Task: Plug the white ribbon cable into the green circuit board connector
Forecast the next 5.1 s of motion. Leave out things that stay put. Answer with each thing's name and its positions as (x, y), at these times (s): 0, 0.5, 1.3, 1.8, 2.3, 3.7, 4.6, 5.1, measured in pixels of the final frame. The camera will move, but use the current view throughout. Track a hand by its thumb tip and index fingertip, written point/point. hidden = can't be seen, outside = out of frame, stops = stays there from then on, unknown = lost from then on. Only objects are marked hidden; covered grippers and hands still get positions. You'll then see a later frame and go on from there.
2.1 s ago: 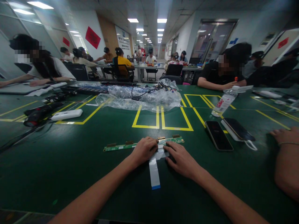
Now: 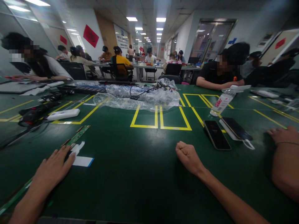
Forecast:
long green circuit board: (55, 157) (47, 160) (47, 160) (47, 160) (50, 160) (143, 143) stops
white ribbon cable with blue tip: (79, 159) (93, 161) (119, 165) (152, 169) (155, 170) (151, 167) (149, 166) (149, 165)
right hand: (176, 148)/(184, 158) (176, 147)/(187, 159) (184, 148)/(189, 160) (172, 153)/(166, 146) (168, 161)/(167, 145) (161, 165)/(161, 146) (162, 162)/(161, 147) (162, 161)/(161, 146)

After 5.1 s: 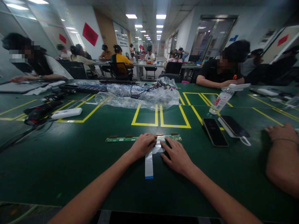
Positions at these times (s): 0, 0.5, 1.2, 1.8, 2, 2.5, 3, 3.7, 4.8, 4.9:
long green circuit board: (144, 138) (131, 143) (64, 155) (68, 151) (68, 151) (68, 151) (68, 151) (104, 147) (141, 141) (140, 142)
white ribbon cable with blue tip: (149, 159) (139, 167) (90, 156) (136, 163) (151, 163) (153, 163) (155, 163) (155, 165) (153, 166) (153, 165)
left hand: (154, 143)/(156, 143) (143, 152)/(147, 144) (86, 147)/(78, 143) (140, 150)/(142, 141) (156, 151)/(159, 143) (158, 151)/(161, 143) (108, 137)/(101, 132) (124, 151)/(123, 143) (155, 145)/(159, 144) (155, 145)/(159, 144)

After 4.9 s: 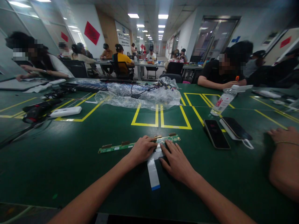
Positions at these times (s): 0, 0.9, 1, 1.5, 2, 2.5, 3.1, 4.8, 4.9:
long green circuit board: (140, 144) (139, 145) (138, 145) (139, 145) (138, 145) (139, 146) (139, 145) (62, 152) (62, 152)
white ribbon cable with blue tip: (152, 168) (151, 168) (151, 168) (152, 168) (152, 168) (152, 168) (152, 167) (83, 164) (87, 166)
left hand: (155, 147)/(159, 146) (155, 147)/(160, 148) (155, 147)/(159, 148) (154, 147)/(157, 147) (154, 147)/(156, 149) (154, 148)/(157, 148) (154, 147)/(156, 148) (82, 151)/(76, 143) (89, 152)/(86, 144)

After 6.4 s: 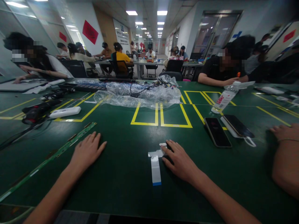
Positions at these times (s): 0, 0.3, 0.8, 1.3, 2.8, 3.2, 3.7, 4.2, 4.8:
long green circuit board: (59, 153) (61, 155) (134, 141) (142, 142) (141, 143) (144, 142) (106, 149) (57, 158) (57, 156)
white ribbon cable with blue tip: (156, 166) (155, 165) (155, 168) (152, 167) (151, 167) (151, 167) (117, 171) (81, 164) (128, 169)
left hand: (104, 143)/(99, 135) (88, 152)/(83, 145) (155, 156)/(155, 144) (151, 147)/(155, 144) (155, 147)/(157, 146) (158, 150)/(161, 143) (121, 154)/(124, 144) (77, 154)/(70, 148) (132, 153)/(133, 145)

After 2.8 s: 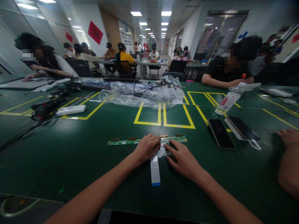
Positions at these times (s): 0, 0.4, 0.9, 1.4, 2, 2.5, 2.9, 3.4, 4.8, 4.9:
long green circuit board: (147, 141) (149, 140) (113, 146) (66, 152) (67, 150) (67, 150) (67, 150) (79, 152) (151, 138) (151, 138)
white ribbon cable with blue tip: (155, 165) (156, 165) (122, 168) (87, 160) (133, 166) (161, 165) (161, 165) hidden (155, 163) (154, 163)
left hand: (159, 145)/(161, 145) (163, 149)/(165, 142) (126, 151)/(129, 142) (84, 150)/(77, 144) (136, 151)/(137, 143) (163, 150)/(164, 142) (123, 146)/(121, 137) (95, 156)/(90, 147) (160, 144)/(162, 144) (160, 144)/(162, 144)

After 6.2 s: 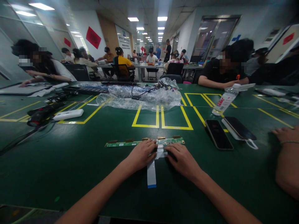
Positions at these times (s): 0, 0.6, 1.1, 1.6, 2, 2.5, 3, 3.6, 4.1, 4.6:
long green circuit board: (145, 143) (84, 157) (70, 156) (57, 155) (57, 155) (57, 155) (97, 150) (142, 143) stops
white ribbon cable with blue tip: (151, 167) (104, 164) (116, 164) (129, 164) (140, 164) (152, 167) stops
left hand: (156, 154)/(159, 147) (104, 154)/(102, 145) unknown
right hand: (169, 156)/(163, 149) (171, 156)/(168, 156) (167, 157)/(165, 157) (168, 155)/(166, 155) (165, 146)/(163, 146) (168, 145)/(165, 143) (165, 150)/(165, 140) (166, 151)/(166, 137) (164, 148)/(165, 137) (165, 148)/(164, 138)

